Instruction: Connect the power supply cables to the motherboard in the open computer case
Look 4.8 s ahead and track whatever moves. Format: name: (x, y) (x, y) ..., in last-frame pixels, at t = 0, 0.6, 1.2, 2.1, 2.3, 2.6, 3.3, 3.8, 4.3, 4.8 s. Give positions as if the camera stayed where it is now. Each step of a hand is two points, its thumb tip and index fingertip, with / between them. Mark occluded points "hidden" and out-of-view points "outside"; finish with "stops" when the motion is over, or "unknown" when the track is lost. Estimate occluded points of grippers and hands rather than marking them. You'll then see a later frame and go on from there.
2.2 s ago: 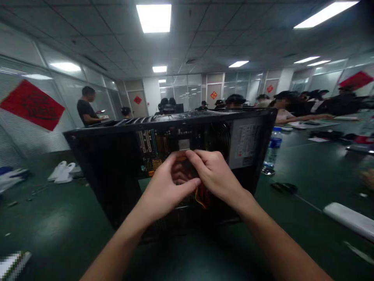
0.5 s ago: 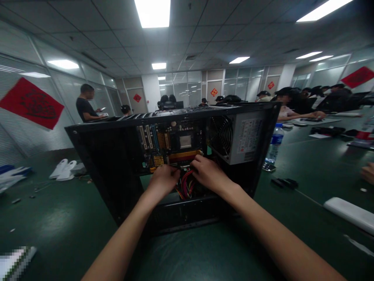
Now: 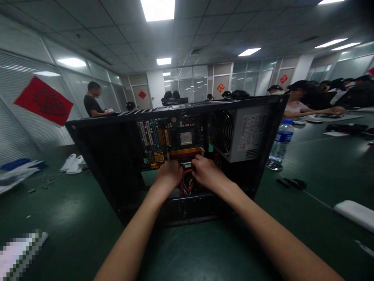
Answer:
left hand: (182, 167)/(180, 172) (183, 165)/(181, 166) (186, 169)/(185, 180) (181, 168)/(179, 167) (184, 169)/(182, 169) (182, 169)/(178, 169) (183, 168)/(180, 169) (184, 167)/(180, 170) (183, 165)/(180, 167) (184, 167)/(181, 170)

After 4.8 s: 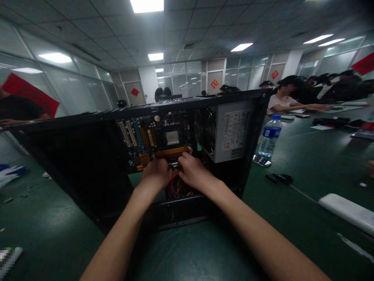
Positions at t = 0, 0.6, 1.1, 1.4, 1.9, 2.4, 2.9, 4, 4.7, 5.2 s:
right hand: (183, 170)/(180, 168) (184, 170)/(180, 168) (182, 171)/(179, 170) (181, 168)/(178, 168) (180, 172)/(181, 168) (179, 172)/(181, 168) (182, 169)/(179, 167) (189, 152)/(173, 144) (252, 157)/(267, 148) (253, 162)/(260, 155)

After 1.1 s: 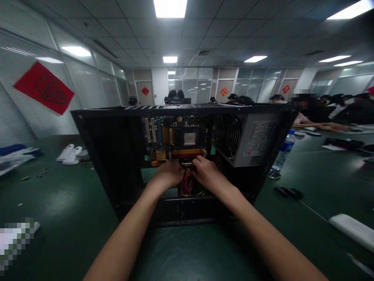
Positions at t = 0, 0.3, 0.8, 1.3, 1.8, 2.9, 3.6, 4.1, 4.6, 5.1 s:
black smartphone: (274, 175) (274, 175) (274, 175) (274, 175) (274, 175) (274, 175) (268, 167) (266, 167) (291, 174) (296, 178)
left hand: (185, 170)/(182, 176) (185, 170)/(182, 174) (183, 166)/(179, 169) (182, 168)/(180, 170) (184, 166)/(179, 168) (184, 165)/(182, 166) (184, 164)/(182, 167) (184, 164)/(183, 167) (182, 164)/(180, 169) (182, 165)/(180, 170)
right hand: (196, 170)/(193, 169) (195, 168)/(192, 167) (193, 172)/(194, 168) (192, 171)/(194, 168) (196, 169)/(193, 167) (229, 149)/(207, 142) (262, 167)/(278, 160) (262, 172)/(270, 166) (301, 181)/(308, 177) (301, 186)/(308, 186)

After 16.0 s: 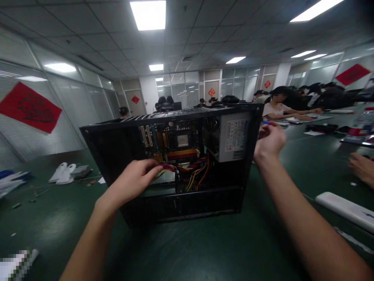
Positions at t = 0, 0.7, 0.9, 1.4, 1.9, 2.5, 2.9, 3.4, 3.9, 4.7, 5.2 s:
multicolored power cable bundle with black connector: (175, 169) (188, 161) (188, 157) (187, 162) (187, 160) (187, 163) (186, 170) (183, 172) (188, 183) (183, 177) (184, 176)
left hand: (164, 166)/(165, 170) (182, 167)/(187, 156) (181, 173)/(182, 147) (180, 172)/(180, 141) (178, 172)/(184, 145) (174, 173)/(185, 147) (181, 181)/(191, 151) (170, 181)/(173, 153) (174, 169)/(173, 150) (179, 170)/(179, 176) (180, 168)/(180, 173)

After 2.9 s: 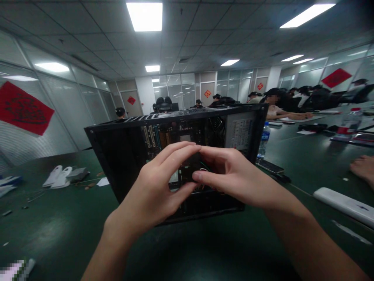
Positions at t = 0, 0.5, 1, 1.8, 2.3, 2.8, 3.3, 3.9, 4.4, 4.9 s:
multicolored power cable bundle with black connector: (199, 169) (192, 171) (195, 183) (186, 177) stops
left hand: (192, 180)/(203, 149) (180, 180)/(182, 152) (181, 169)/(178, 150) (182, 170)/(182, 177) (183, 168)/(183, 173) stops
right hand: (191, 176)/(175, 153) (193, 158)/(180, 138) (185, 170)/(177, 166) (191, 167)/(189, 166) (194, 167)/(191, 167) (193, 166)/(189, 166) (192, 167)/(189, 165) stops

